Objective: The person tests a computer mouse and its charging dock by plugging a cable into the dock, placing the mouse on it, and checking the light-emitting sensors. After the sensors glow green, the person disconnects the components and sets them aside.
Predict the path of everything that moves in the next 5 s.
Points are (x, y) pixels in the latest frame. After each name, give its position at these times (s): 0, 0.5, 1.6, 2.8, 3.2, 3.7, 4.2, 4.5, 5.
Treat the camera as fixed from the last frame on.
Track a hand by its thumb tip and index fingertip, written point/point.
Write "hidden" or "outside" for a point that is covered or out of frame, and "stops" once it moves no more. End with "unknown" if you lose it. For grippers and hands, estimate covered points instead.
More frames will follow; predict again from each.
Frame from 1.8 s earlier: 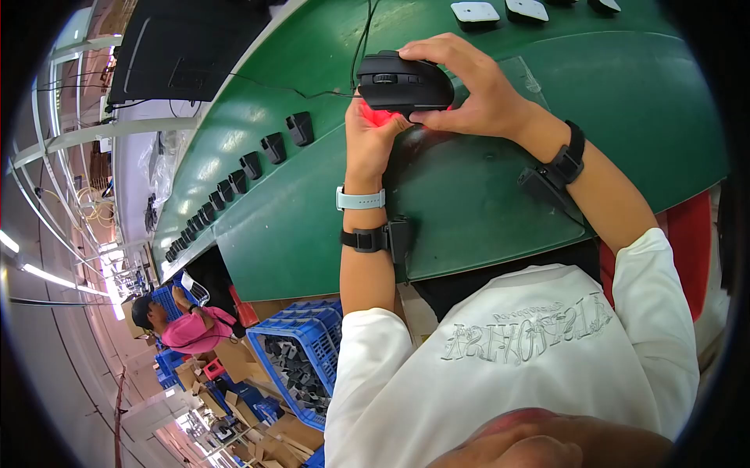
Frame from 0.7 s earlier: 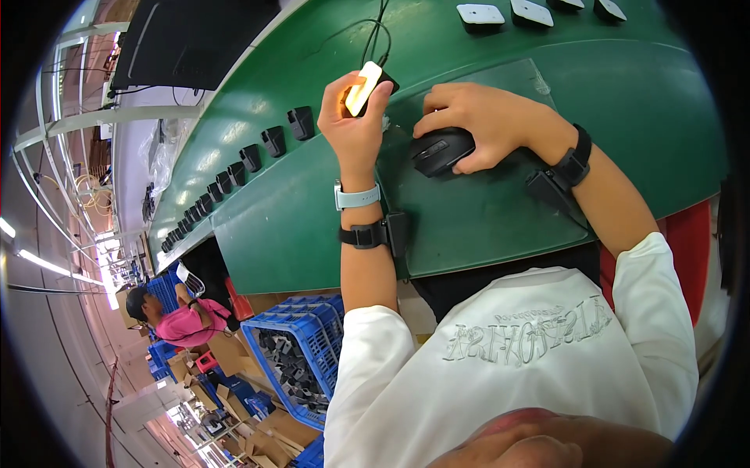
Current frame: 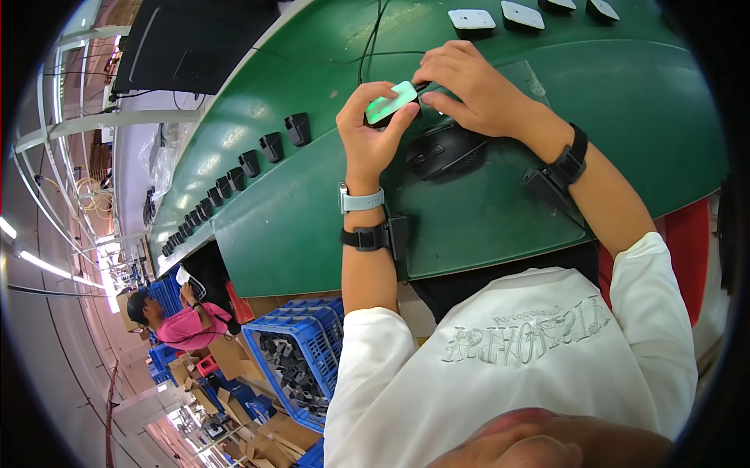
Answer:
black computer mouse: (446, 151) (446, 151) (446, 151) (446, 151) (443, 152) (438, 57) (433, 62) (421, 80) (422, 81)
black dock with white base: (391, 104) (396, 106) (273, 141) stops
black dock with white base: (472, 22) (472, 22) (472, 22) (397, 93) (355, 92) (400, 81) (413, 85) (399, 103) (402, 103)
black charging cable: (422, 85) (429, 92) (456, 120) (430, 85) (353, 62) (370, 62) (383, 73) (368, 90) (369, 91)
left hand: (415, 106)/(395, 94) (419, 111)/(400, 96) (439, 31)/(424, 4) (419, 113)/(393, 74) (351, 93)/(359, 71) (408, 99)/(380, 85) (426, 106)/(392, 79) (436, 109)/(394, 72) (435, 119)/(405, 76)
right hand: (432, 98)/(422, 82) (433, 99)/(427, 89) (451, 107)/(453, 115) (431, 87)/(436, 89) (462, 163)/(423, 130) (446, 69)/(430, 28) (439, 81)/(430, 30) (436, 107)/(422, 51) (430, 110)/(425, 51)

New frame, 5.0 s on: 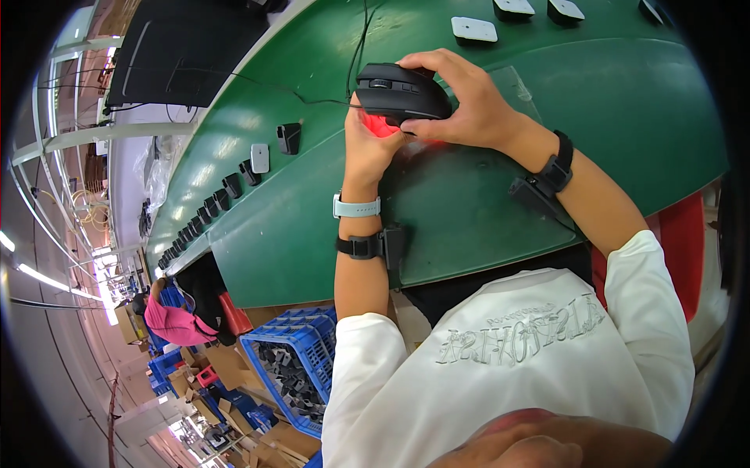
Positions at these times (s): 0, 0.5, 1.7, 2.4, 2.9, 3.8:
black computer mouse: (403, 94) (428, 79) (443, 148) stops
black dock with white base: (384, 117) (375, 99) (382, 107) (390, 106) stops
black charging cable: (350, 106) (340, 96) (405, 83) (419, 83) (422, 84) (431, 90)
left hand: (420, 130)/(388, 87) (373, 114)/(353, 85) (396, 114)/(381, 93) (396, 116)/(389, 96) (400, 116)/(391, 95) (412, 124)/(397, 96)
right hand: (412, 123)/(405, 63) (441, 101)/(417, 51) (425, 104)/(420, 71) (421, 107)/(410, 76) (422, 107)/(414, 78) (427, 100)/(423, 93)

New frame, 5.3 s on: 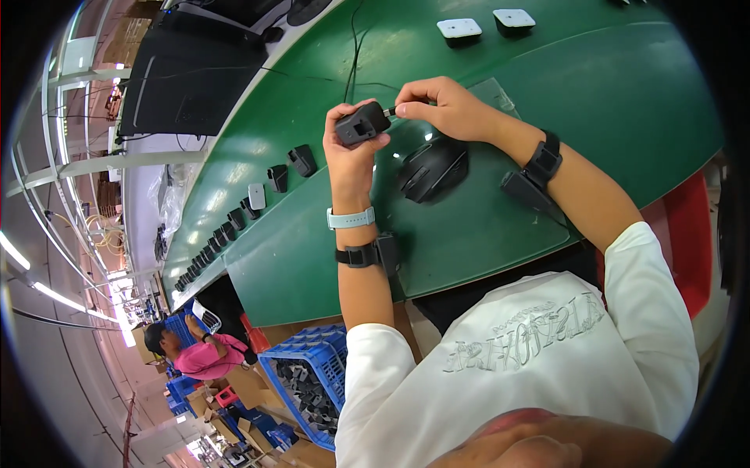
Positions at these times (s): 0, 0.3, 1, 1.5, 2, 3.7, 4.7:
black computer mouse: (432, 168) (432, 168) (432, 167) (419, 77) (412, 75) (429, 156) (418, 172)
black dock with white base: (362, 124) (372, 130) (336, 126) (367, 120) (394, 111) (359, 112) (380, 128)
black charging cable: (393, 111) (403, 116) (329, 93) (351, 95) (370, 89) (368, 80) (417, 92)
left hand: (385, 136)/(350, 108) (402, 140)/(366, 114) (330, 123)/(328, 106) (375, 118)/(350, 91) (410, 123)/(376, 91) (371, 107)/(357, 104) (405, 119)/(389, 111)
right hand: (400, 110)/(402, 116) (409, 117)/(413, 118) (453, 176)/(411, 148) (431, 78)/(414, 47) (422, 88)/(408, 46) (453, 161)/(419, 139) (422, 100)/(407, 83)

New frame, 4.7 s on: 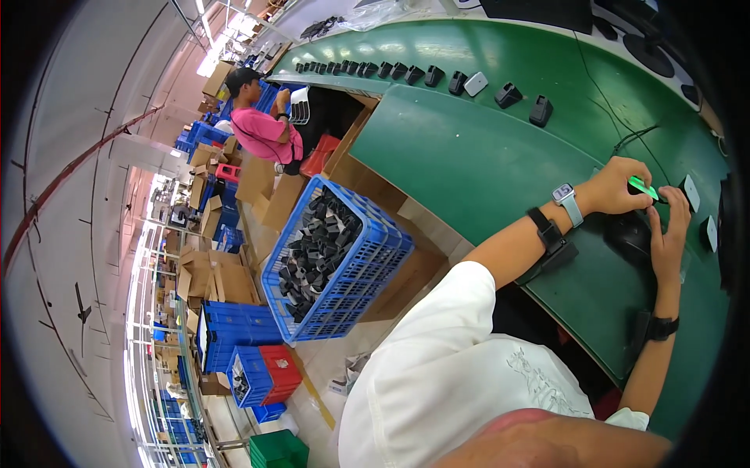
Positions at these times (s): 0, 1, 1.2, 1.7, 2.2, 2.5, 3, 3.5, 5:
black computer mouse: (630, 238) (630, 238) (630, 238) (630, 238) (630, 238) (630, 238) (630, 238) (630, 238) (662, 220)
black dock with white base: (642, 190) (642, 190) (638, 189) (575, 130) (582, 132) stops
black dock with white base: (690, 193) (690, 193) (690, 193) (690, 193) (684, 188) (686, 188) (642, 181) (644, 198) (634, 170)
black charging cable: (662, 200) (658, 204) (653, 202) (633, 205) (630, 225) (640, 227) (646, 224) (643, 202) hidden
left hand: (647, 203)/(645, 185) (632, 198)/(645, 185) (631, 195)/(641, 184) (571, 121)/(558, 115) (662, 181)/(673, 170) (668, 164)/(675, 159) (632, 169)/(648, 158) (620, 210)/(634, 173) (614, 145)/(633, 151)
right hand: (659, 207)/(664, 189) (657, 207)/(657, 203) (655, 207)/(654, 203) (628, 212)/(634, 213) (635, 230)/(638, 232) (647, 230)/(648, 233) (653, 227)/(655, 234) (650, 208)/(645, 217) (661, 243)/(663, 198)

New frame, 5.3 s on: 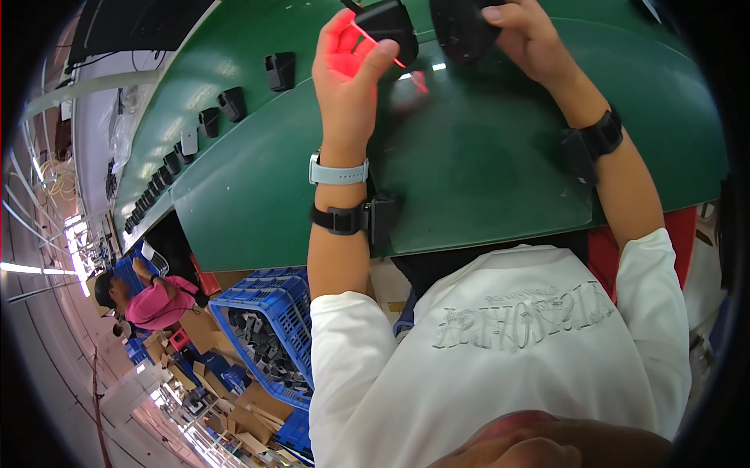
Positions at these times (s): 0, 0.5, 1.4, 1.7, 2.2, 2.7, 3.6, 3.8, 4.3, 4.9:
black computer mouse: (464, 23) (469, 19) (449, 23) (445, 101) (455, 96) stops
black dock with white base: (387, 32) (430, 34) (384, 26) (361, 34) (373, 35) (376, 37) (409, 40) (408, 43) (287, 47) (284, 50)
black charging cable: (350, 5) (391, 11) (338, 9) (375, 2) (394, 4) (397, 6) (448, 37) (448, 41) (438, 43) (464, 30)
left hand: (392, 38)/(360, 6) (429, 56)/(391, 14) (384, 46)/(359, 0) (382, 42)/(345, 22) (392, 43)/(366, 25) (395, 46)/(370, 25) (416, 63)/(402, 34) (414, 68)/(412, 37) (281, 37)/(284, 57) outside
right hand: (491, 18)/outside (479, 43)/outside (462, 62)/outside (470, 113)/(433, 71) (458, 90)/(441, 46) (463, 89)/(450, 57) (448, 48)/(440, 26) (452, 53)/(445, 36) (437, 51)/(444, 47) (475, 27)/(476, 28)

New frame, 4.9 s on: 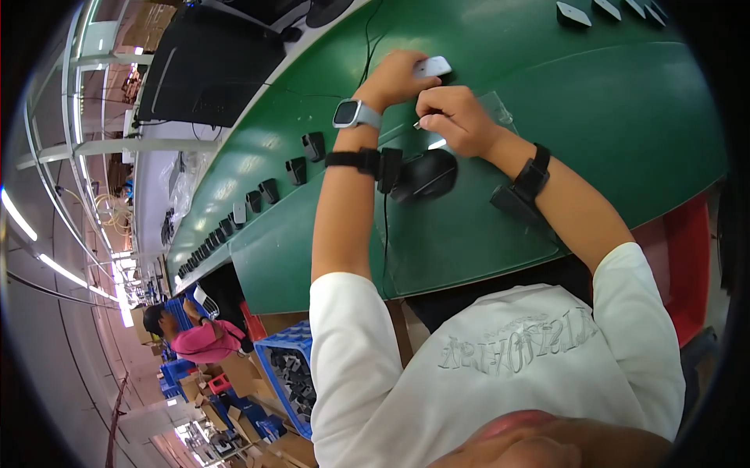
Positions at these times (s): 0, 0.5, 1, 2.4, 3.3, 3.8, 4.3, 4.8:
black computer mouse: (423, 175) (423, 175) (423, 175) (400, 104) (393, 128) (402, 155) (420, 179) (423, 178)
black dock with white base: (431, 69) (363, 129) (362, 143) (368, 136) (372, 151) (370, 119) (370, 132) (382, 132)
black charging cable: (420, 124) (410, 104) (414, 121) (374, 119) (354, 133) (363, 121) (372, 111) (391, 118)
left hand: (434, 83)/(424, 51) (395, 142)/(372, 105) (398, 147)/(387, 116) (410, 139)/(383, 108) (410, 145)/(389, 118) (361, 129)/(348, 109) (371, 132)/(361, 123) (379, 138)/(370, 126)
right hand: (426, 120)/(430, 119) (412, 105)/(416, 110) (414, 123)/(420, 122) (415, 131)/(405, 80) (412, 148)/(397, 97) (421, 171)/(396, 136) (409, 183)/(394, 151) (401, 132)/(391, 109)

